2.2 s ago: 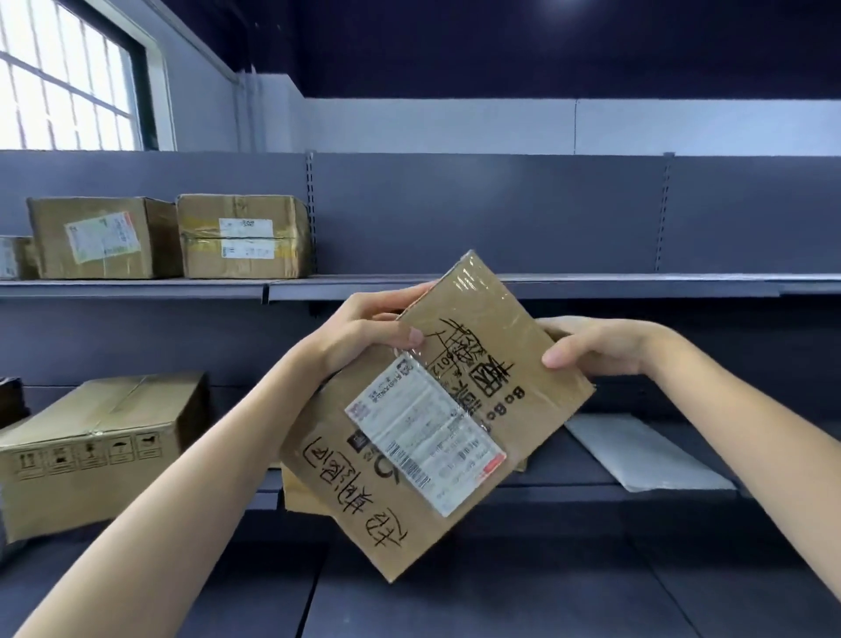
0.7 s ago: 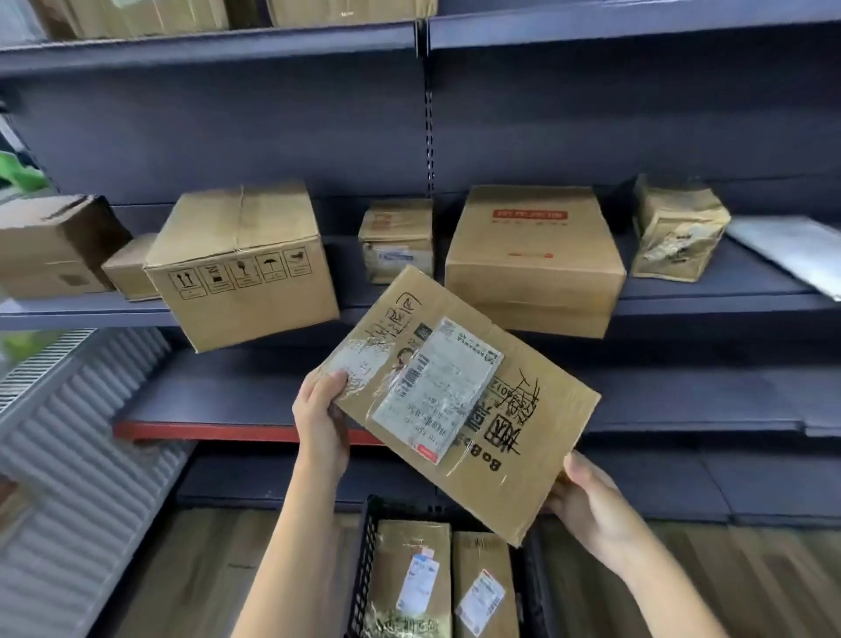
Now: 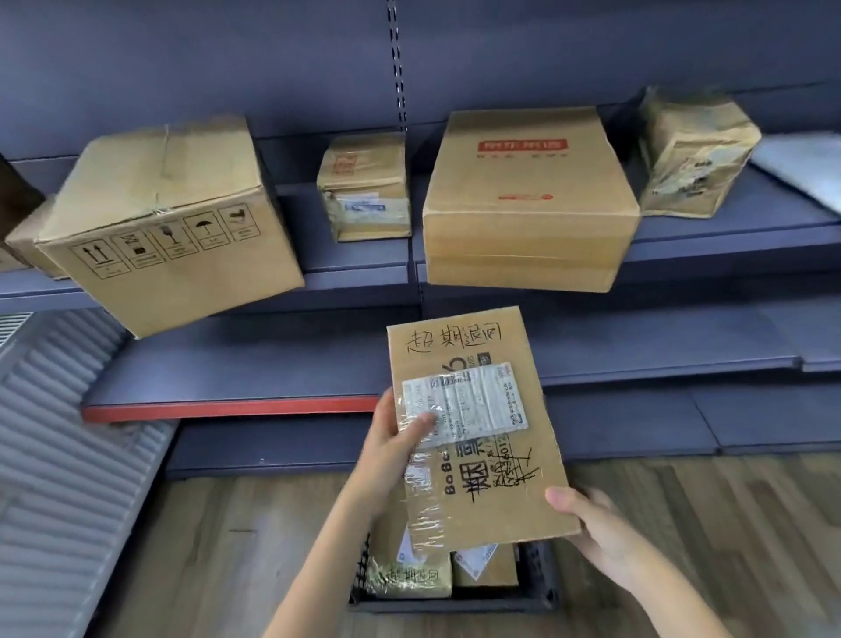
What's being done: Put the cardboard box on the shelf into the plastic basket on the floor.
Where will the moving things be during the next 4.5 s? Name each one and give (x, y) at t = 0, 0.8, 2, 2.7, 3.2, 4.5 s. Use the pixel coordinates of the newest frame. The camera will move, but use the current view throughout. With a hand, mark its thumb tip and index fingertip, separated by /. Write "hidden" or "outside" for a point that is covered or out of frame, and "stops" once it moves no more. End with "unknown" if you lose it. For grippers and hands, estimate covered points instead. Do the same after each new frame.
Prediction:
flat cardboard box with black handwriting: (476, 428) (492, 511) (483, 523) (490, 521) stops
left hand: (437, 415)/(410, 387) (483, 520)/(445, 482) (476, 556)/(452, 516) (480, 549)/(455, 514) (480, 550)/(456, 518) (434, 407)/(364, 333)
right hand: (532, 514)/(531, 488) (526, 558)/(529, 525) (511, 553)/(521, 525) (515, 555)/(528, 525) (508, 547)/(523, 516) (488, 390)/(505, 313)

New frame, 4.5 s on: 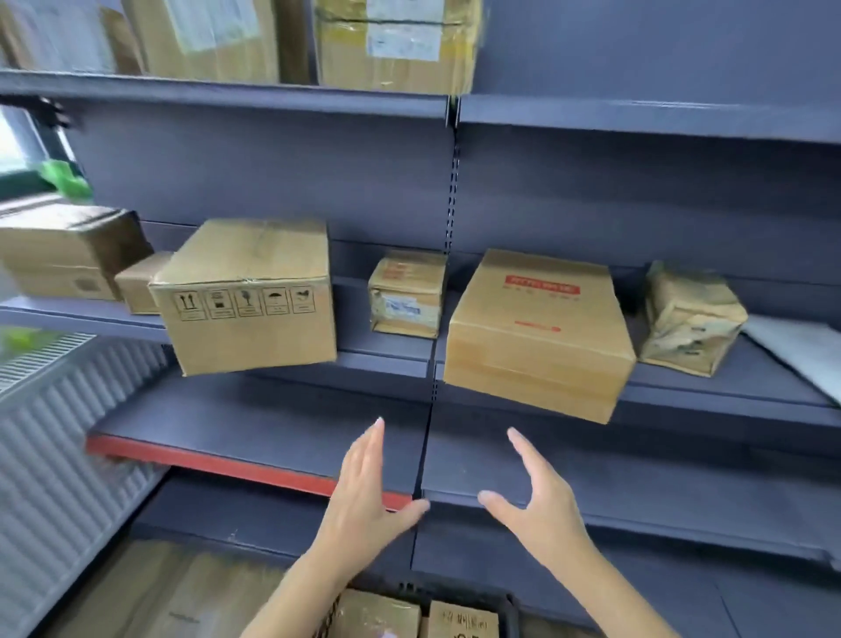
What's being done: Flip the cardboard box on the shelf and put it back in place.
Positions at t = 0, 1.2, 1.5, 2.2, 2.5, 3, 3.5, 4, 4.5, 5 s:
medium cardboard box with red print and barcode: (72, 250) (72, 250) (72, 250) (72, 250) (72, 250) (72, 250) (72, 250) (59, 242) (30, 254) (10, 251)
left hand: (428, 494)/(382, 409) outside outside outside outside outside (1, 180)/(8, 167) (19, 205)/(18, 221) outside outside
right hand: (480, 486)/(507, 418) outside outside outside/(39, 229) (35, 262)/(75, 233) (3, 245)/(43, 221) (80, 208)/(121, 198) (69, 216)/(106, 222) (58, 278)/(84, 253) (53, 237)/(81, 231)

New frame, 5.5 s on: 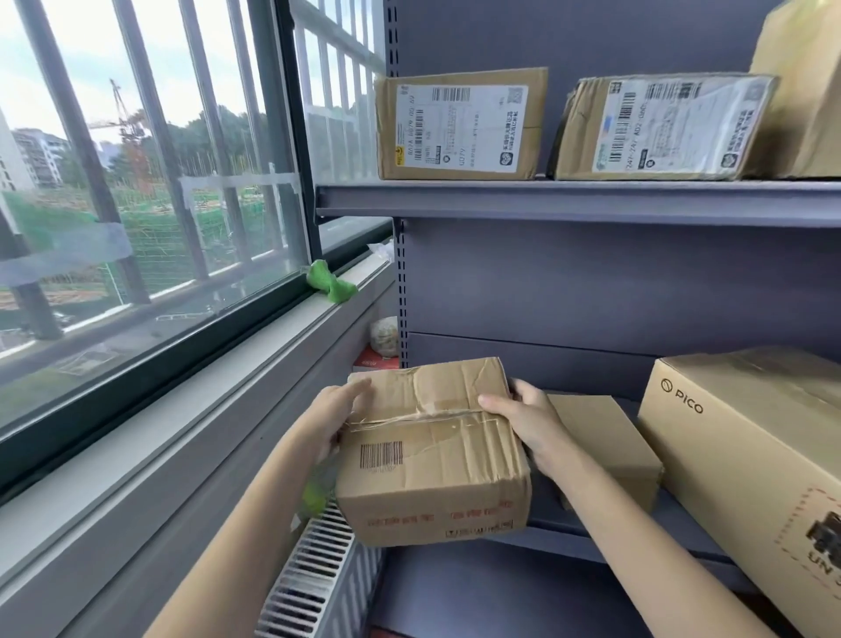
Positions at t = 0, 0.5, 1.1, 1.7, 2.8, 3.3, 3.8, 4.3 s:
medium cardboard box with red print and barcode: (431, 450) (454, 403) (451, 426) (446, 415) (433, 392) stops
small cardboard box with white and blue label: (605, 450) (605, 450) (605, 450) (605, 450) (605, 450) (607, 471) (604, 510) (573, 465)
left hand: (376, 376)/(374, 400) (381, 351)/(378, 343) (383, 444)/(375, 409) (379, 458)/(374, 406) (436, 485)/(429, 443) (511, 489)/(508, 450) (587, 515)/(559, 439) (539, 464)/(533, 447)
right hand: (478, 399)/(483, 382) (507, 430)/(538, 360) (525, 439)/(533, 423) (509, 486)/(517, 430) (572, 457)/(663, 432) (623, 476)/(663, 466) (682, 467)/(623, 496) (624, 499)/(614, 461)

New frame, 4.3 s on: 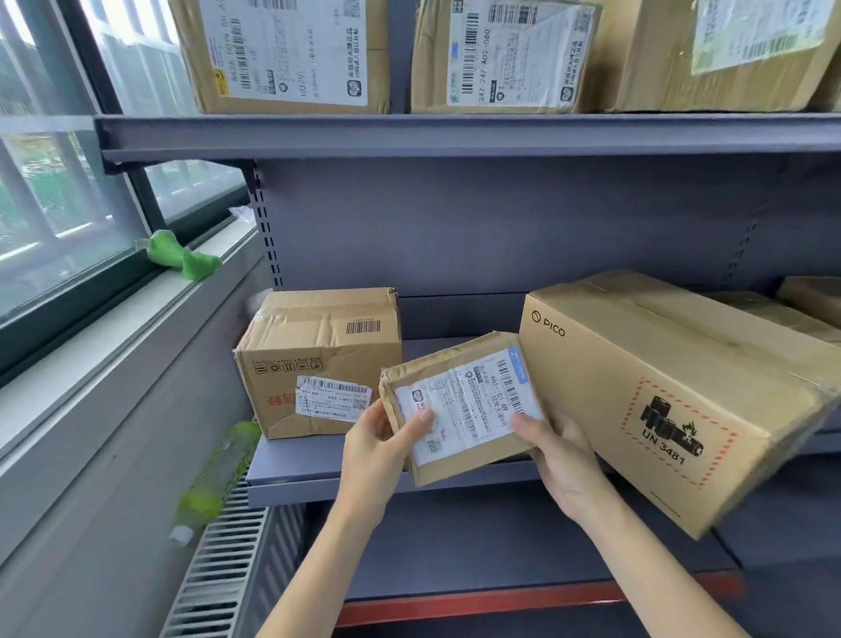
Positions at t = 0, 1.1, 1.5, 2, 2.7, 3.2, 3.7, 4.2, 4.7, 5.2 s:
small cardboard box with white and blue label: (463, 406) (496, 440) (488, 410) (471, 383) stops
large PICO cardboard box: (677, 388) (677, 388) (677, 388) (677, 388) (677, 388) (677, 388) (708, 390) (713, 396) (713, 397) (694, 395)
left hand: (431, 413)/(424, 398) (448, 404)/(409, 359) (470, 425)/(463, 395) (450, 398)/(441, 392) (443, 427)/(439, 398) (570, 432)/(558, 394) (759, 422)/(688, 375) (740, 398)/(700, 370) (676, 376)/(619, 351) outside/(806, 405)
right hand: (506, 427)/(497, 394) (544, 480)/(516, 399) (517, 433)/(506, 350) (508, 381)/(487, 329) (508, 391)/(515, 329) (698, 394)/(738, 316) outside outside/(840, 377) outside/(836, 424) (831, 451)/(804, 456)

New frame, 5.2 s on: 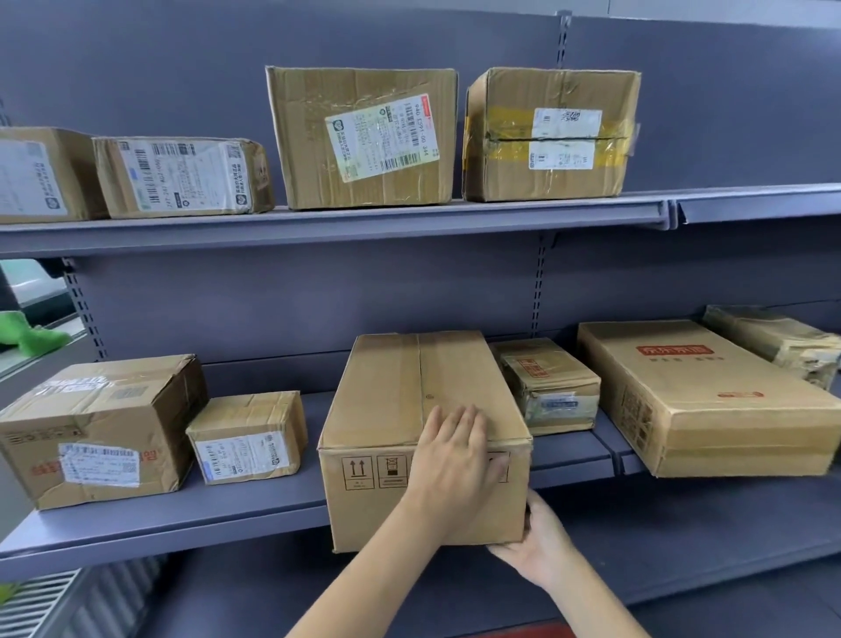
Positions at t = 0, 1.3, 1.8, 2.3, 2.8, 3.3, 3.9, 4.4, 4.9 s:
large PICO cardboard box: (423, 437) (410, 425) (406, 416) (409, 420) (445, 415) (415, 404) (409, 406) (410, 409) (384, 379)
left hand: (504, 448)/(475, 438) (457, 412)/(418, 358) (423, 421)/(421, 394) (341, 415)/(342, 390) (366, 381)/(313, 327) (416, 363)/(355, 335) (424, 384)/(388, 337) (446, 370)/(432, 322) (377, 356)/(347, 316)
right hand: (511, 479)/(491, 485) (524, 419)/(521, 404) (523, 357)/(524, 352) (497, 363)/(515, 321) (534, 405)/(561, 364) (481, 430)/(496, 381) (503, 398)/(514, 352) (464, 504)/(466, 510) (464, 434)/(463, 415)

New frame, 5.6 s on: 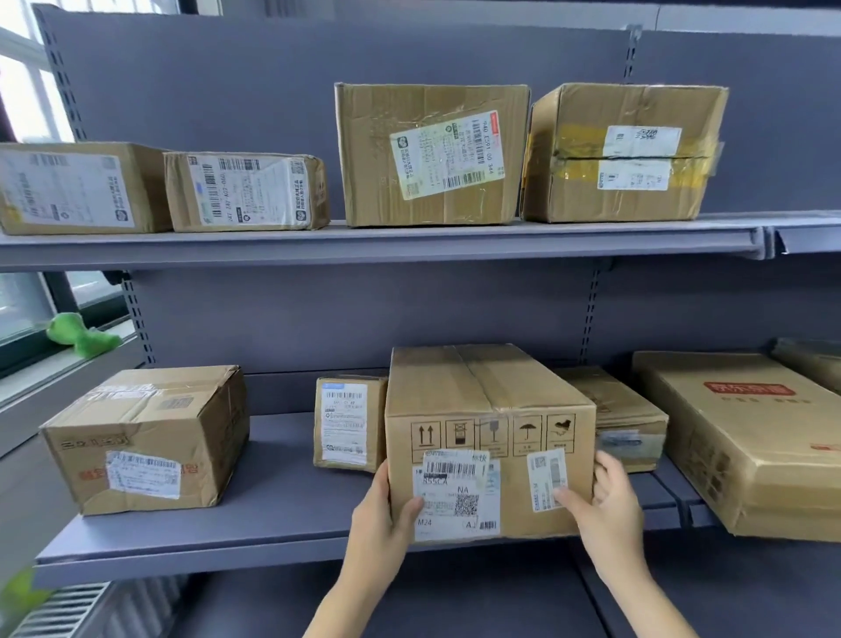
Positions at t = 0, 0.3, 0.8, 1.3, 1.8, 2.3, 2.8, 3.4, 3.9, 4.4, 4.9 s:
small cardboard box with white and blue label: (350, 421) (350, 421) (350, 421) (334, 429) (301, 431) stops
large PICO cardboard box: (486, 441) (483, 450) (472, 442) (470, 443) (472, 444) (465, 441) (456, 436) (456, 427) stops
left hand: (417, 498)/(408, 456) (408, 521)/(409, 477) (384, 513)/(408, 474) (336, 414)/(333, 389) (272, 454)/(269, 458) (305, 477)/(286, 456) (388, 486)/(387, 473) (400, 490)/(390, 480) (510, 569)/(487, 543) (642, 466)/(608, 438) (593, 412)/(562, 412)
right hand: (554, 495)/(581, 449) (543, 525)/(558, 489) (531, 508)/(546, 474) (533, 509)/(541, 482) (534, 511)/(541, 479) (530, 508)/(537, 476) (527, 482)/(535, 451) (529, 481)/(541, 449) (631, 529)/(646, 496) (693, 460)/(693, 441) (654, 414)/(667, 409)

